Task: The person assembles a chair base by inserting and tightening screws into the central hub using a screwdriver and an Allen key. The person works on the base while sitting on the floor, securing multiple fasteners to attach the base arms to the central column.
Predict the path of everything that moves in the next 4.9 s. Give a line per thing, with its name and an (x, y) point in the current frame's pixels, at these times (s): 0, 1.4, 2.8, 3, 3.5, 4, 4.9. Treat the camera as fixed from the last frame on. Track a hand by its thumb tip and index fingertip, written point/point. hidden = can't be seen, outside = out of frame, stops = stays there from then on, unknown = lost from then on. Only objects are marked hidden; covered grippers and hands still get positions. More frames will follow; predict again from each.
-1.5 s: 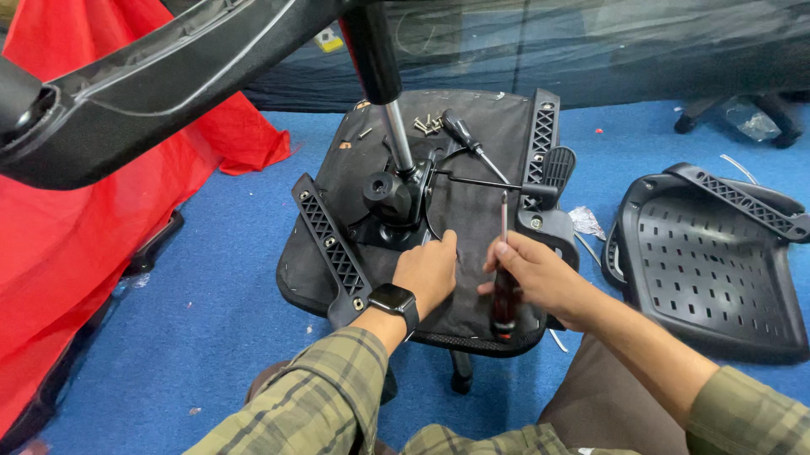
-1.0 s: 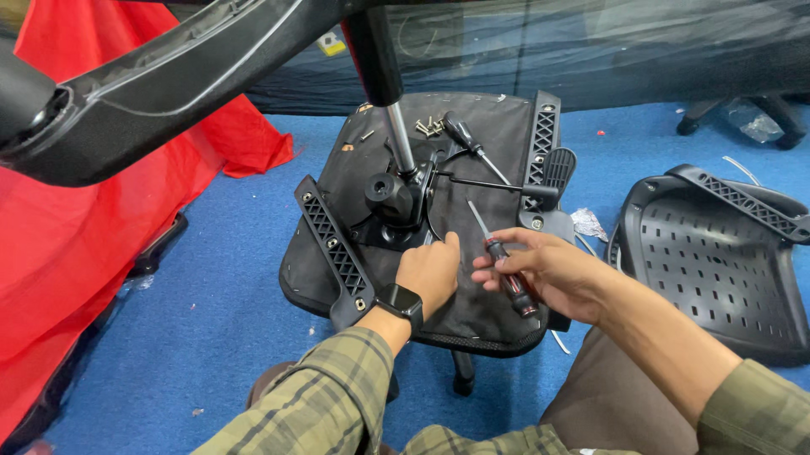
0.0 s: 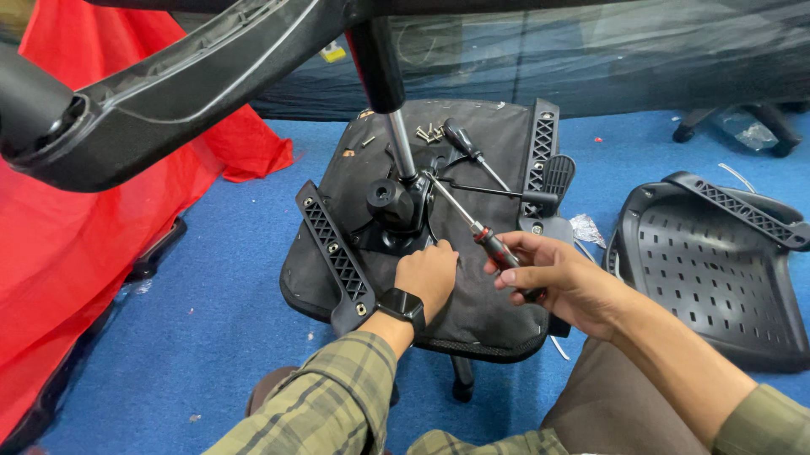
red and black screwdriver: (486, 238) (474, 247) (476, 242) (474, 244) (478, 241) (496, 220) (470, 212)
left hand: (456, 255)/(442, 259) (459, 277)/(458, 275) (467, 290)/(455, 273) (464, 285)/(449, 275) (460, 281)/(449, 274) (423, 261)/(409, 253) (418, 235)/(403, 213)
right hand: (506, 278)/(487, 248) (463, 277)/(468, 275) (467, 274)/(468, 275) (463, 272)/(464, 276) (458, 273)/(466, 268) (478, 244)/(482, 249) (478, 228)/(481, 214)

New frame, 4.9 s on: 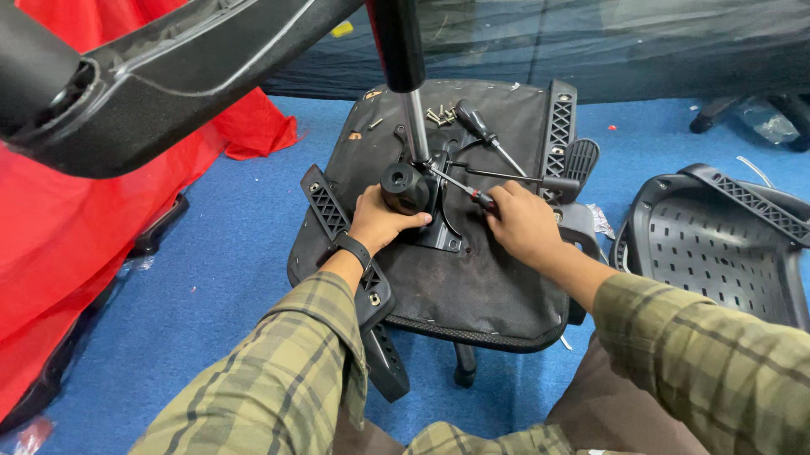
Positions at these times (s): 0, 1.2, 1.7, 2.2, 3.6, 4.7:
left hand: (427, 221)/(411, 197) (431, 215)/(410, 181) (430, 213)/(410, 187) (430, 218)/(410, 190) (364, 217)/(378, 210) (371, 216)/(383, 209)
right hand: (488, 215)/(492, 200) (479, 218)/(476, 203) stops

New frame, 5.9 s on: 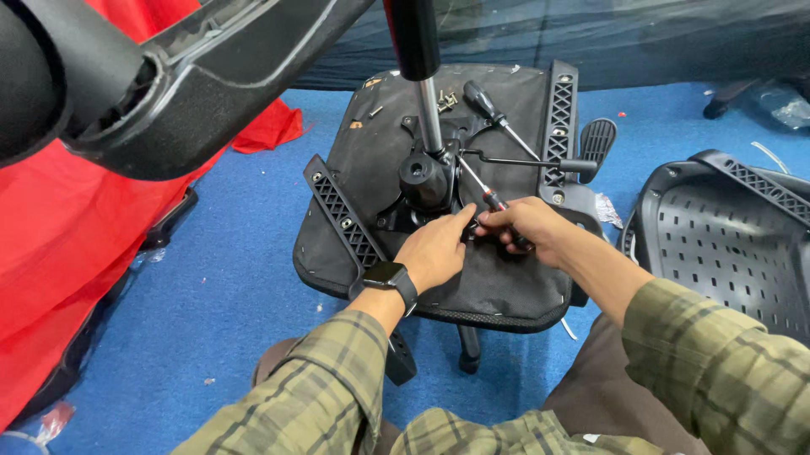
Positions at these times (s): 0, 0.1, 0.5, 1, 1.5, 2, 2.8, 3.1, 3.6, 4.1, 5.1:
red and black screwdriver: (494, 203) (491, 201) (490, 201) (489, 200) (504, 193) (503, 183) (478, 190) (518, 196) (508, 213) (497, 213) (497, 213)
left hand: (461, 244)/(472, 205) (461, 239)/(476, 204) (462, 245)/(474, 213) (462, 244)/(475, 209) (475, 233)/(464, 222) (472, 232)/(471, 226) (473, 234)/(467, 227) (474, 233)/(467, 219) (472, 232)/(468, 226) (474, 243)/(469, 227) (472, 234)/(469, 224)
right hand: (483, 218)/(483, 221) (481, 218)/(480, 222) (477, 222)/(477, 225) (469, 223)/(484, 231) (509, 211)/(520, 182) (510, 179)/(511, 147) (478, 184)/(467, 153) (538, 191)/(553, 171) (512, 234)/(533, 222) (517, 147)/(518, 149) (502, 200)/(498, 194)

